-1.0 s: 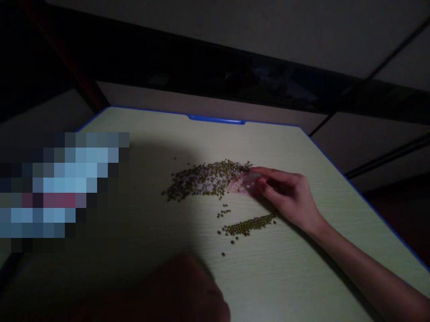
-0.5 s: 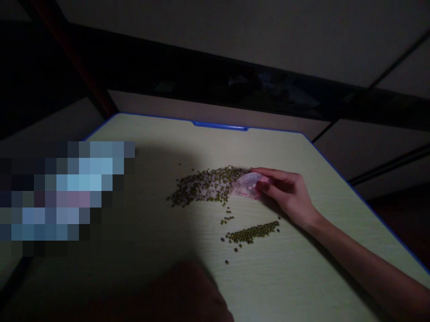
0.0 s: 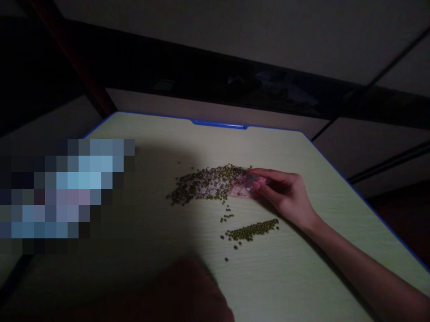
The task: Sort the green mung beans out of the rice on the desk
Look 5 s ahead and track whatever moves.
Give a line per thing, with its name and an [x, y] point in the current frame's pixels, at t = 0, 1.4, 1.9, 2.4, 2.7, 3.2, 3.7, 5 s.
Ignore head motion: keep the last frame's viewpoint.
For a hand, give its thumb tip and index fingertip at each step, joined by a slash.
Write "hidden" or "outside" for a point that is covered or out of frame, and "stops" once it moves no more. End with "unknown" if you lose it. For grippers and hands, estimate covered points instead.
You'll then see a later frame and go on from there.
pink transparent plastic protractor: [245, 186] [240, 190] [249, 185] [242, 187] [239, 186] [242, 190] [239, 191] [236, 192]

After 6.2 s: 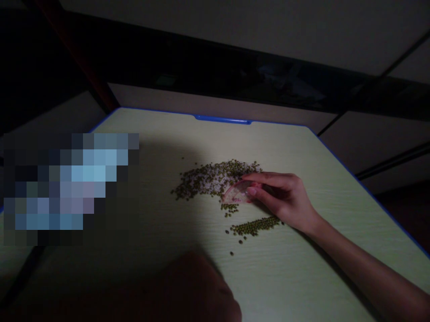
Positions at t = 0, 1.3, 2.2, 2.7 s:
pink transparent plastic protractor: [239, 193] [235, 194] [237, 196] [243, 182]
small bunch of green mung beans: [230, 208] [229, 211] [228, 220] [228, 220]
left hand: outside/[245, 316] outside/[250, 320] outside outside
right hand: [248, 191]/[237, 181] [247, 192]/[236, 183] [247, 195]/[235, 189] [254, 183]/[245, 173]

